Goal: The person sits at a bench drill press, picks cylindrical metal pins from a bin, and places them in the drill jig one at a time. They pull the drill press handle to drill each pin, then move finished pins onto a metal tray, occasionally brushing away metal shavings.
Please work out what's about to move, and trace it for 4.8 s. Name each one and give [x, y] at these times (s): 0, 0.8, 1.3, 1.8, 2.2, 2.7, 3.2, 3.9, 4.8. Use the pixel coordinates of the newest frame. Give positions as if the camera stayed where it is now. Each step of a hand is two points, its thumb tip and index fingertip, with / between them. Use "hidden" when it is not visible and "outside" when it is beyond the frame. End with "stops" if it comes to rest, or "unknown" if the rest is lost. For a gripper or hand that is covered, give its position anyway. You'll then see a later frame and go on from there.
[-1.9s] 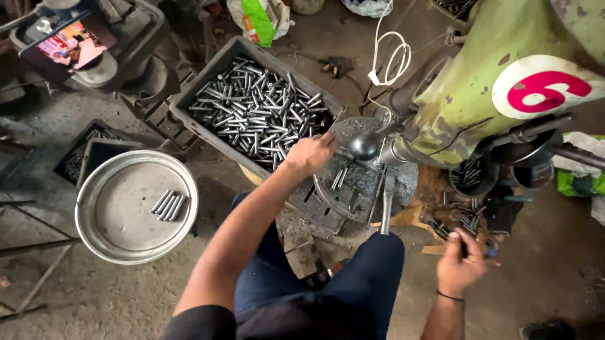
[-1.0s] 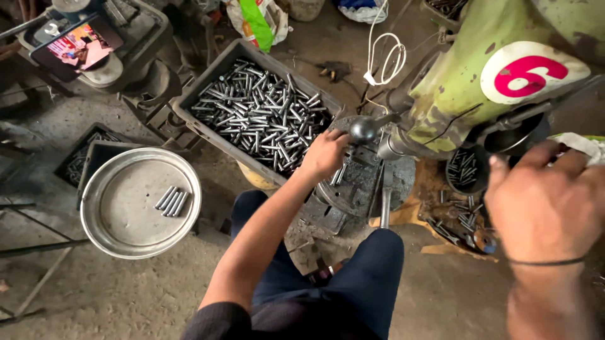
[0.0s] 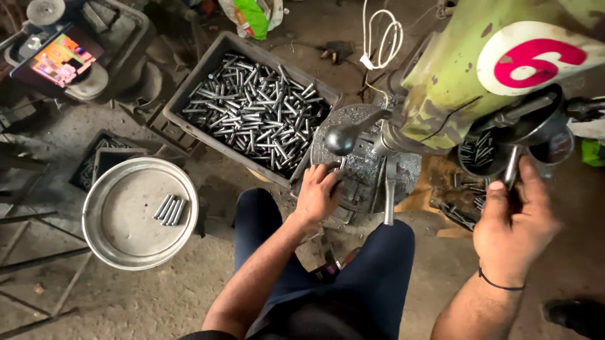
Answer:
left hand: [340, 186]/[344, 170] [347, 156]/[340, 130] [347, 173]/[348, 149] [354, 176]/[350, 146] [359, 176]/[352, 148] [364, 175]/[357, 146] [360, 175]/[353, 146] [362, 168]/[349, 138] [355, 165]/[346, 131]
right hand: [498, 185]/[518, 163] [492, 185]/[511, 164] [487, 183]/[509, 162] [488, 183]/[508, 161] [493, 183]/[510, 163] [493, 183]/[511, 161] [490, 180]/[509, 162] [486, 178]/[509, 158] [486, 176]/[509, 157]

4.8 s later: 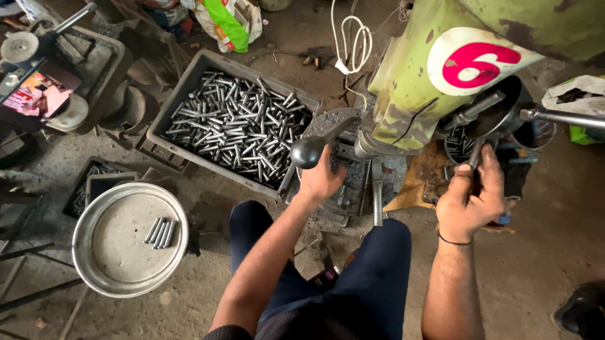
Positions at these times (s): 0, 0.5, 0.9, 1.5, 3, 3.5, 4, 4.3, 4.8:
flat steel wrench: [377, 193] [377, 193] [377, 193] [377, 193] [373, 186] [426, 212] [442, 199] [462, 202] [442, 194]
long thin steel rod: [364, 189] [364, 189] [364, 189] [364, 189] [366, 181] [371, 179] [375, 164] [372, 165] [368, 161]
left hand: [342, 169]/[330, 136] [349, 180]/[339, 146] [349, 183]/[338, 147] [349, 183]/[339, 148] [355, 222]/[365, 210] [384, 223]/[401, 216] [412, 180]/[413, 172] [408, 181]/[408, 175] [405, 180]/[404, 175]
right hand: [467, 169]/[487, 148] [468, 166]/[486, 148] [467, 165]/[485, 146] [466, 164]/[485, 144] [377, 212]/[381, 204] [414, 237]/[412, 223] [423, 211]/[426, 208] [425, 210]/[421, 203] [420, 200]/[421, 194]

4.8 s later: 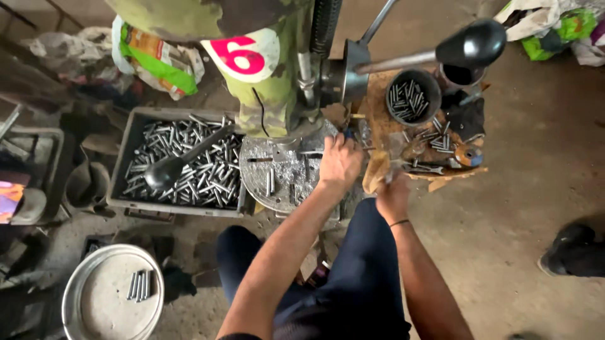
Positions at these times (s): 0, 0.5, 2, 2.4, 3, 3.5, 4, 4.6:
flat steel wrench: [394, 159] [363, 157] [383, 163] [341, 175] [321, 176] stops
long thin steel rod: [318, 153] [311, 154] hidden [321, 172] [312, 178] stops
cylindrical steel pin: [268, 183] [268, 183] [268, 183] [268, 183] [264, 181] [253, 191] hidden hidden
left hand: [356, 158]/[355, 154] [349, 157]/[347, 154] [375, 159]/[381, 147] [332, 208]/[337, 195] [267, 191]/[261, 189] [260, 203]/[254, 204] [275, 165]/[273, 162] [286, 171]/[284, 146]
right hand: [380, 172]/[380, 165] [363, 178]/[371, 161] [374, 182]/[375, 177] [349, 189]/[351, 169] [348, 186]/[350, 178] [363, 188]/[365, 181] [365, 189]/[368, 182] [367, 185]/[370, 178]

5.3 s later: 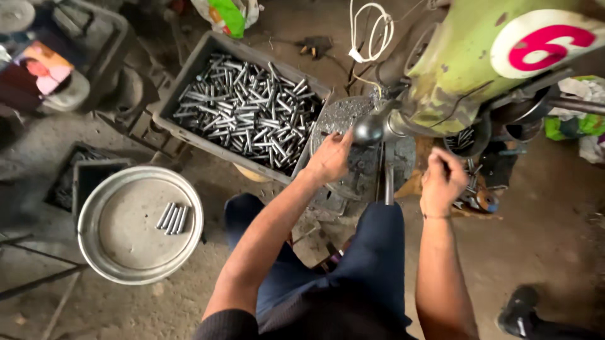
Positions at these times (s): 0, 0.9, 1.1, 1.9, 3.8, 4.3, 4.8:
drill press feed handle with spokes and black knobs: [527, 106] [527, 106] [527, 106] [527, 106] [514, 101] stops
left hand: [341, 164]/[350, 132] [330, 131]/[337, 117] [324, 130]/[334, 118] [317, 132]/[318, 120] [356, 161]/[348, 127] [356, 163]/[347, 128] [356, 167]/[346, 130]
right hand: [433, 157]/[435, 153] [453, 191]/[455, 188] [445, 192]/[446, 188] [454, 191]/[455, 188] [553, 61]/[547, 66] unknown

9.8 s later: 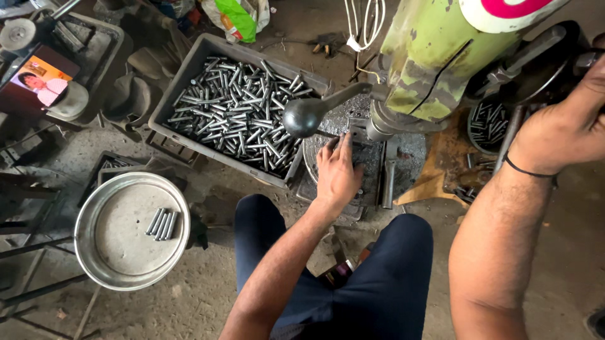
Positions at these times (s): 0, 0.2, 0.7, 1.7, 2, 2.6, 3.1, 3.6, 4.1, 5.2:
drill press feed handle with spokes and black knobs: [546, 68] [548, 68] [549, 67] [545, 66] [543, 66] [542, 66] [536, 68] [543, 68] [533, 64] [533, 64]
flat steel wrench: [389, 179] [389, 179] [389, 179] [389, 179] [389, 179] [389, 179] [389, 179] [389, 179] [391, 171] [473, 183]
long thin steel rod: [380, 175] [380, 175] [380, 175] [380, 175] [380, 175] [380, 175] [380, 175] [380, 175] [383, 168] [387, 147]
left hand: [359, 168]/[345, 132] [359, 168]/[345, 132] [359, 169]/[345, 132] [358, 169]/[345, 134] [359, 169]/[344, 134] [359, 169]/[344, 134] [359, 170]/[344, 135] [360, 169]/[345, 133] [372, 215]/[384, 201] [437, 173]/[433, 161]
right hand: outside/[584, 45] outside/[583, 48] outside/[584, 47] [594, 84]/[584, 60] [593, 86]/[579, 64] [589, 90]/[578, 68] [586, 92]/[569, 74] [590, 68]/[582, 51] [398, 195]/[401, 194] [449, 202]/[453, 200]

